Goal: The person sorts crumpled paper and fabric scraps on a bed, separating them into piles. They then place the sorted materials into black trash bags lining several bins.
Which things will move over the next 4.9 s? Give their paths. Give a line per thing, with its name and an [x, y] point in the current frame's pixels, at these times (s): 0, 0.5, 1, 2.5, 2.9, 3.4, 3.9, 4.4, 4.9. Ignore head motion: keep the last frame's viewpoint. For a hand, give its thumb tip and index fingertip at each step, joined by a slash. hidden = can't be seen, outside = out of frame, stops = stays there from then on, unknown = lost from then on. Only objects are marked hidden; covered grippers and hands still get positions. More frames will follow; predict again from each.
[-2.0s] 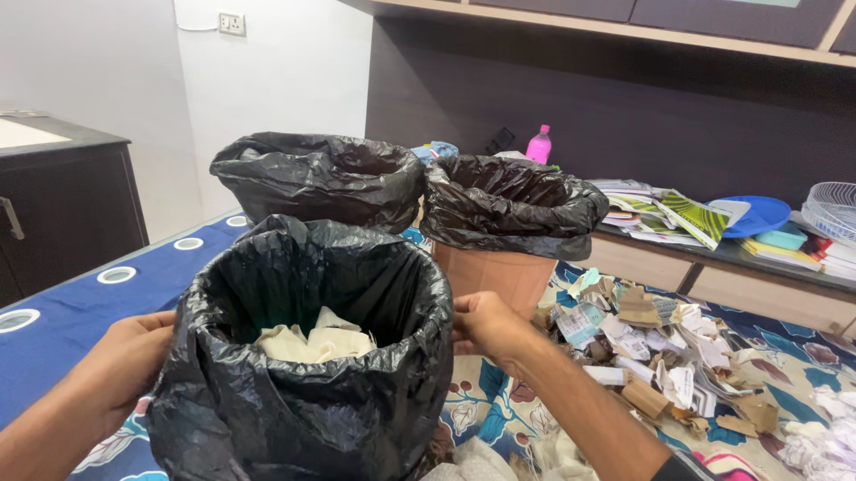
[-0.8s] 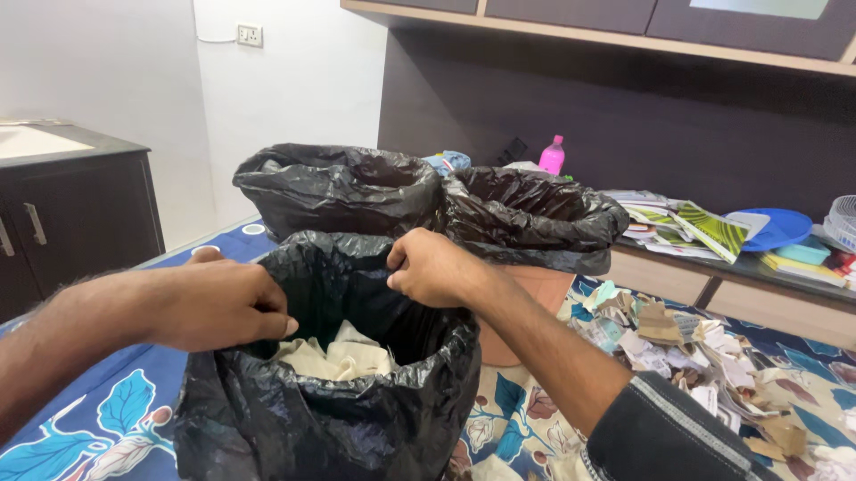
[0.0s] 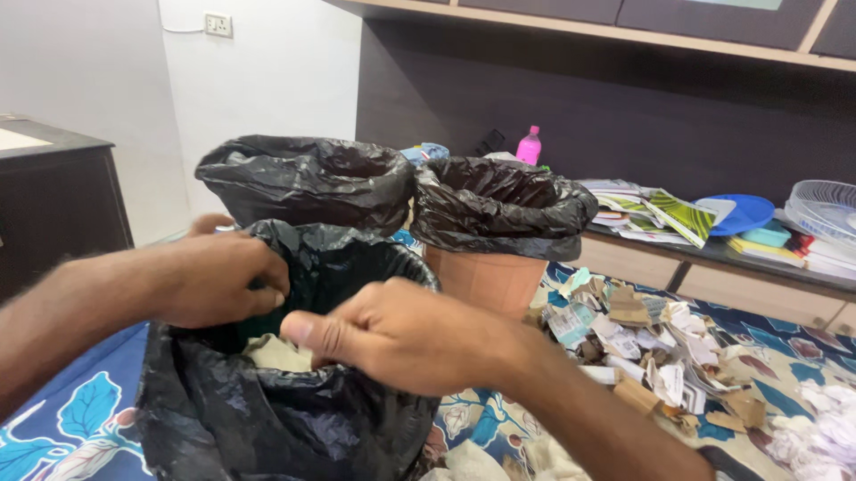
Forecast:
bundle of cream fabric scraps: [495, 464] [495, 464] [495, 464] outside [556, 480] [571, 424] [562, 370] [554, 339] [596, 278]
left hand: [273, 300]/[279, 301] [408, 359]/[418, 319] outside/[479, 447] outside/[524, 428] outside/[535, 422] [585, 448]/[563, 358] [554, 367]/[542, 305] [550, 351]/[531, 284] [580, 327]/[547, 243]
right hand: [284, 329]/[358, 378] [510, 403]/[492, 407] outside outside/[539, 463] outside/[565, 404] outside/[570, 369] outside/[588, 368] [645, 378]/[584, 360] [631, 307]/[589, 252]

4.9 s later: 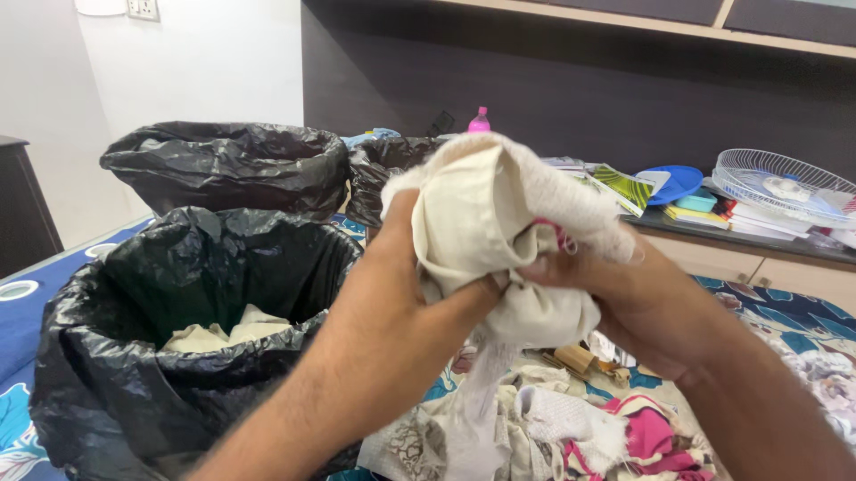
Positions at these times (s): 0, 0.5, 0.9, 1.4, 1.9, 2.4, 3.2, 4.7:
bundle of cream fabric scraps: [502, 240] [446, 80] [308, 21] [218, 172] [221, 253] [230, 288] [227, 306] [227, 306]
bundle of pink and white fabric scraps: [575, 434] [575, 434] [575, 434] [575, 434] [575, 434] [575, 434] [575, 434] [524, 448]
left hand: [489, 287]/[462, 212] [431, 121]/[419, 42] [270, 7]/outside [194, 183]/[178, 147] [198, 272]/[196, 228] [180, 314]/[206, 272] [222, 305]/[247, 299] outside/[472, 382]
right hand: [534, 265]/[503, 218] [477, 74]/[444, 36] outside [246, 177]/[242, 163] [275, 249]/[261, 241] [279, 303]/[257, 257] [276, 303]/[256, 300] outside/[523, 387]

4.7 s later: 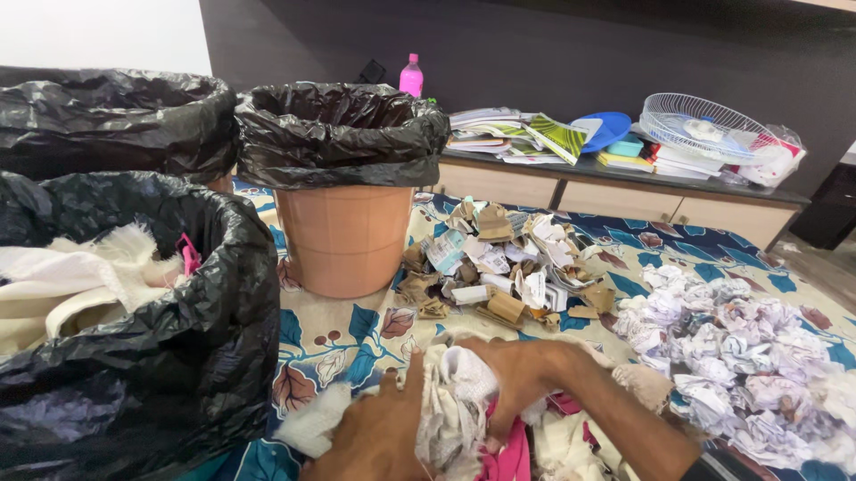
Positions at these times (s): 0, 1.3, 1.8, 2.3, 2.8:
bundle of pink and white fabric scraps: [461, 408] [451, 271] [303, 42] [99, 6] [69, 242]
left hand: outside/[410, 348] [450, 225]/[438, 167] outside outside [45, 245]/[45, 195]
right hand: [503, 445]/[463, 347] [450, 226]/[431, 185] outside outside [64, 233]/[40, 191]

